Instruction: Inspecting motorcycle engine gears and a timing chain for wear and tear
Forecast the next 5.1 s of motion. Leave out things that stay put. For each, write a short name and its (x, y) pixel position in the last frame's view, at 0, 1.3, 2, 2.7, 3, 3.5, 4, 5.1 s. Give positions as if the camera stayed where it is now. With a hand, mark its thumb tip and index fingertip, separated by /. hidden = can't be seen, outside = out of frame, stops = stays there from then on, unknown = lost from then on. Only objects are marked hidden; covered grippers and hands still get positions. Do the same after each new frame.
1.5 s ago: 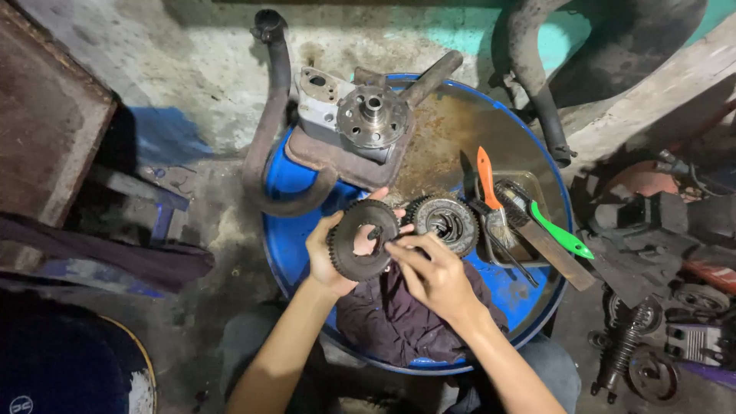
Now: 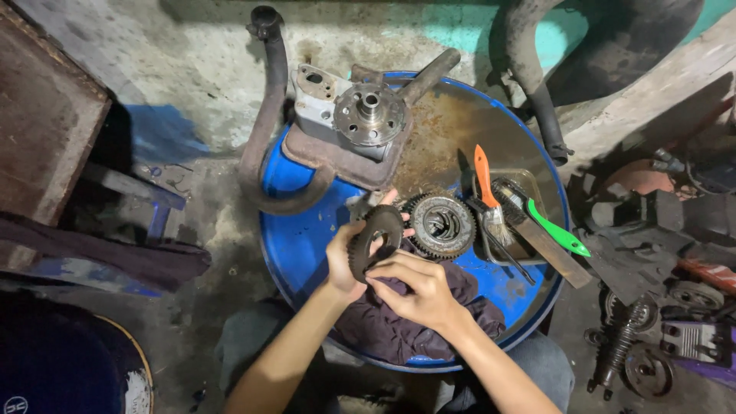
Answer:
dark toothed ring gear: (376, 243) (373, 245) (373, 245) (386, 258) (380, 253) (372, 244) (382, 243) (378, 239)
left hand: (362, 220)/(388, 192) (354, 222)/(390, 192) (354, 225)/(389, 198) (394, 227)/(418, 214) (376, 239)/(400, 202) (353, 234)/(383, 191) (367, 232)/(390, 193) (357, 233)/(392, 185)
right hand: (366, 276)/(365, 275) (401, 250)/(403, 245) (365, 282)/(364, 278) (408, 235)/(411, 230) (405, 237)/(408, 234) (387, 267)/(388, 260) (375, 279)/(372, 273) (394, 239)/(398, 239)

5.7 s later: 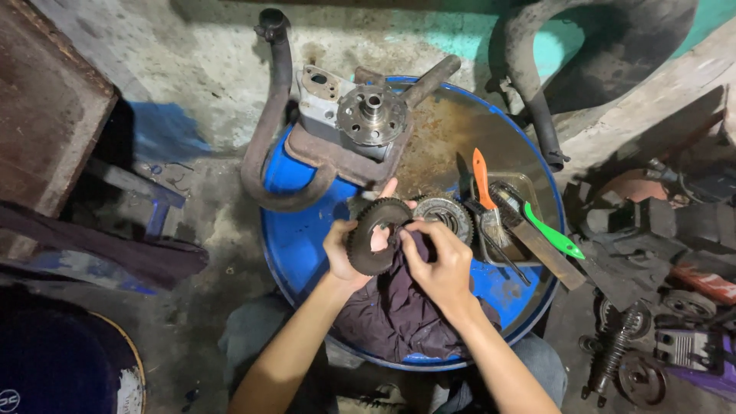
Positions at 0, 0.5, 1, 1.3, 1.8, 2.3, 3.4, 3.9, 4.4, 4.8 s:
dark toothed ring gear: (378, 236) (365, 225) (381, 235) (387, 236) (382, 243) (376, 245) stops
dark purple rag: (408, 308) (406, 311) (413, 315) (409, 313) (405, 316) (406, 323) (409, 318) (415, 315) (412, 315) (404, 319)
left hand: (356, 225)/(391, 182) (332, 216)/(371, 172) (359, 229)/(391, 185) (392, 246)/(400, 193) (387, 236)/(395, 188) (393, 240)/(385, 195) (389, 241)/(374, 204) (389, 242)/(375, 202) (392, 242)/(374, 204) (391, 242)/(370, 207)
right hand: (403, 230)/(404, 227) (385, 251)/(382, 247) (377, 271)/(369, 271) (390, 252)/(389, 249) (405, 245)/(400, 234) (404, 268)/(410, 254) (424, 264)/(434, 258) (445, 280)/(464, 264) (425, 266)/(440, 252) (402, 270)/(414, 257)

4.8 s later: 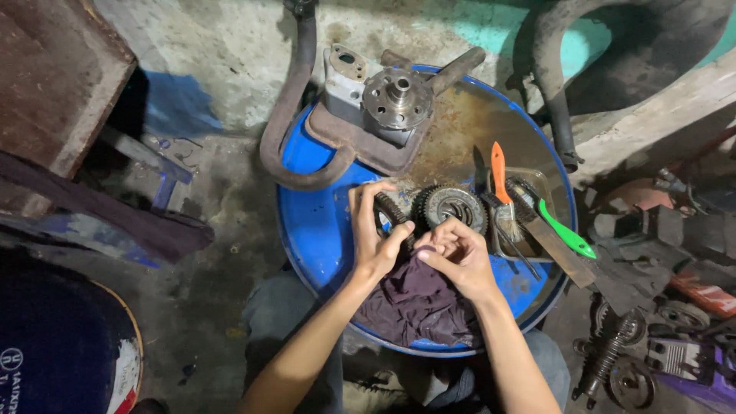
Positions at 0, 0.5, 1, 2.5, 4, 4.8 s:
right hand: (419, 255)/(432, 242) (423, 251)/(431, 242) (417, 244)/(420, 240) (415, 240)/(417, 238) (429, 245)/(441, 236) (422, 247)/(432, 241)

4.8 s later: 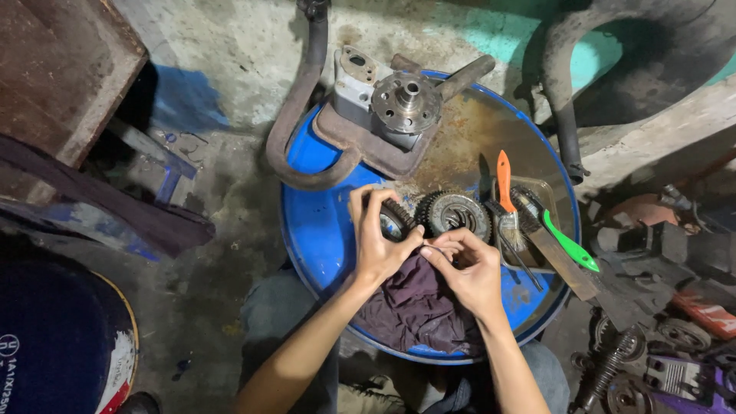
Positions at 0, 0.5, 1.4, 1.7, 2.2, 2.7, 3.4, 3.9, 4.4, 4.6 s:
left hand: (421, 231)/(397, 202) (421, 233)/(400, 204) (414, 223)/(389, 199) (410, 220)/(384, 195) (409, 223)/(384, 195) (417, 224)/(385, 203) (414, 222)/(379, 205) (417, 224)/(383, 207) (420, 227)/(388, 213) (421, 230)/(388, 215)
right hand: (424, 251)/(435, 245) (430, 252)/(438, 255) (440, 239)/(448, 238) (438, 247)/(456, 237) (445, 248)/(465, 247) (422, 243)/(453, 245) (413, 249)/(422, 238) stops

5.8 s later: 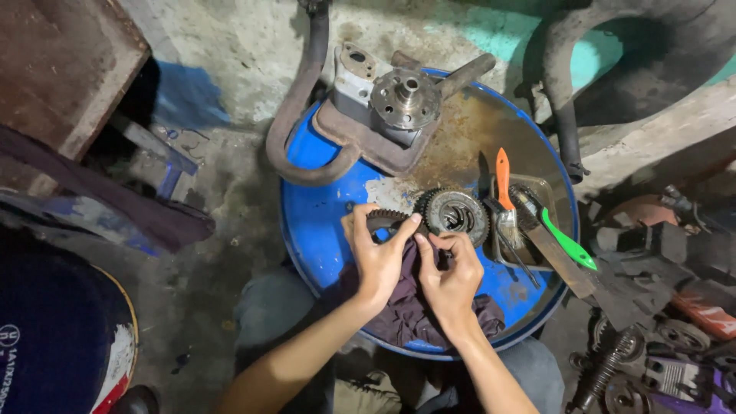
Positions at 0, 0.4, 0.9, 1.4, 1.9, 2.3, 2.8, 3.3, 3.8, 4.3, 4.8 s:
dark toothed ring gear: (393, 229) (386, 225) (394, 262) (407, 265) (404, 256) (407, 254) (413, 251) (414, 249) (418, 252) (414, 254) (408, 250)
left hand: (419, 220)/(381, 211) (401, 207)/(369, 207) (417, 234)/(405, 231) (429, 305)/(425, 233) (420, 280)/(427, 201) (417, 293)/(424, 221) (426, 289)/(423, 225) (434, 282)/(424, 222) (437, 288)/(425, 228) (430, 292)/(425, 226) (428, 285)/(420, 217)
right hand: (420, 237)/(432, 244) (409, 247)/(418, 248) (458, 255)/(454, 253) (432, 274)/(442, 266) (423, 278)/(433, 275) (422, 278)/(418, 275) (433, 270)/(425, 263) (432, 265)/(432, 260) (431, 265)/(427, 271) (431, 269)/(424, 264) (434, 271)/(440, 256)

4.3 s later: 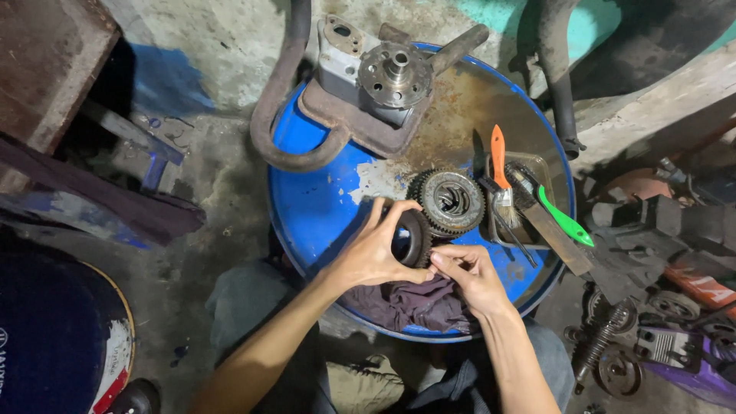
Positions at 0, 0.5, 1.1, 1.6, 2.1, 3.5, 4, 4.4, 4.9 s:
right hand: (427, 254)/(420, 249) (431, 256)/(436, 240) (424, 246)/(427, 241) (426, 251)/(428, 237) (425, 252)/(427, 236) (439, 245)/(438, 236) (419, 269)/(427, 265) (421, 262)/(421, 262) (421, 261)/(445, 244)

